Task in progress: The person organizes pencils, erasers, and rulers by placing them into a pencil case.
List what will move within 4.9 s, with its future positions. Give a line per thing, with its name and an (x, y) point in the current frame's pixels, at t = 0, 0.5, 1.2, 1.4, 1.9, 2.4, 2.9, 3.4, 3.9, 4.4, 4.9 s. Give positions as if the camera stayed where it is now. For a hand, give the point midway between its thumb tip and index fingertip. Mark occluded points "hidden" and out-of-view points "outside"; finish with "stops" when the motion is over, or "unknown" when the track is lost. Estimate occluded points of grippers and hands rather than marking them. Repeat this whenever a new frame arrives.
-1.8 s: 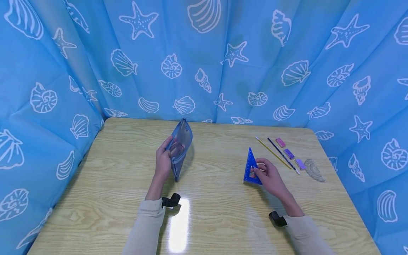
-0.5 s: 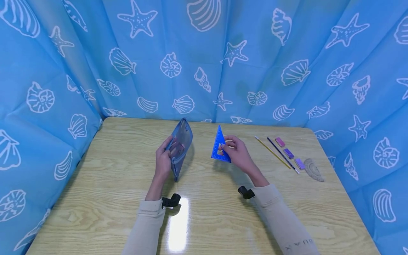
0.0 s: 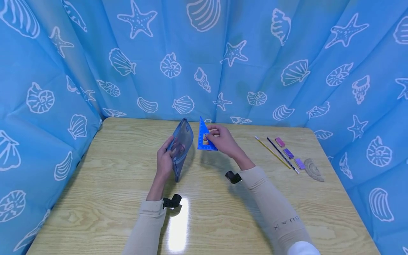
blue triangle ruler: (205, 138) (193, 138) (187, 135) (186, 137) (182, 147) hidden hidden hidden hidden hidden hidden
right hand: (210, 131) (198, 130) (194, 131) (196, 131) (192, 135) (212, 133) (238, 142) (263, 149) (273, 150) (270, 151) (269, 150)

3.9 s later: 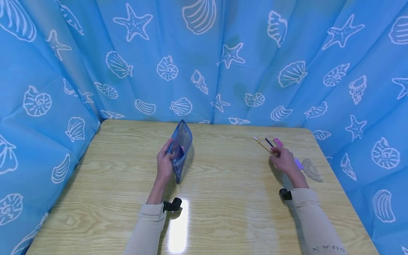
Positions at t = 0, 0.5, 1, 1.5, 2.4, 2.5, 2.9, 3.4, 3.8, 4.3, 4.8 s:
yellow pencil: (270, 152) (270, 152) (267, 153) (265, 154) (259, 157) (257, 157) (245, 155) (231, 153) (226, 151) (215, 134) (202, 126)
right hand: (271, 151) (268, 152) (267, 151) (266, 153) (258, 153) (256, 153) (245, 151) (234, 146) (229, 144) (219, 131) (206, 123)

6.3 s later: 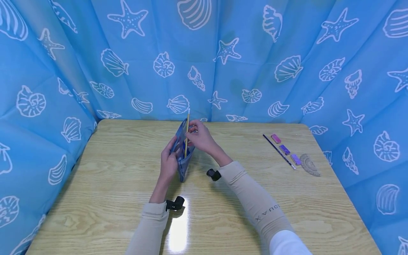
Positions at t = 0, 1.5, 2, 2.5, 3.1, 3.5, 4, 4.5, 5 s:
right hand: (191, 129) (193, 130) (207, 137) (225, 145) (256, 146) (273, 148) (278, 148) (276, 152) (272, 152)

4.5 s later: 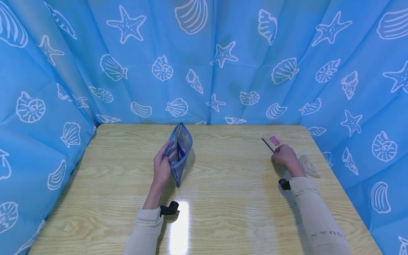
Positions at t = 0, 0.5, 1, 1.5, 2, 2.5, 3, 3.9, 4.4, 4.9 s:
dark blue pencil: (276, 154) (272, 156) (268, 153) (258, 152) (247, 155) (238, 156) (230, 157) (217, 151) (211, 144) (207, 135)
right hand: (275, 153) (271, 154) (268, 150) (257, 150) (247, 149) (239, 148) (232, 149) (221, 143) (215, 138) (212, 130)

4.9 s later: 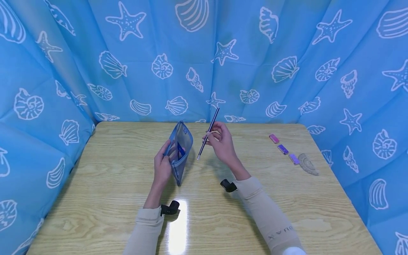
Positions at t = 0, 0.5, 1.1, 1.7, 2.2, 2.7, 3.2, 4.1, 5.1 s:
dark blue pencil: (208, 134) (205, 126) (195, 125) (184, 131) (181, 137) (179, 141) (178, 145) hidden hidden
right hand: (212, 129) (209, 121) (200, 120) (188, 125) (185, 129) (184, 132) (184, 134) (205, 134) (250, 143)

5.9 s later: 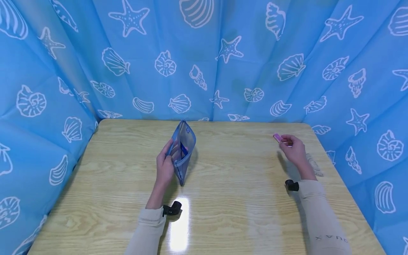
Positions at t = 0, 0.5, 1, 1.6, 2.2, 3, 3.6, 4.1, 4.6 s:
pink eraser: (278, 138) (278, 138) (277, 139) (277, 138) (274, 137) (265, 138) (254, 141) (240, 141) (221, 137)
right hand: (281, 139) (279, 136) (278, 139) (276, 139) (273, 138) (265, 138) (254, 140) (241, 141) (223, 138)

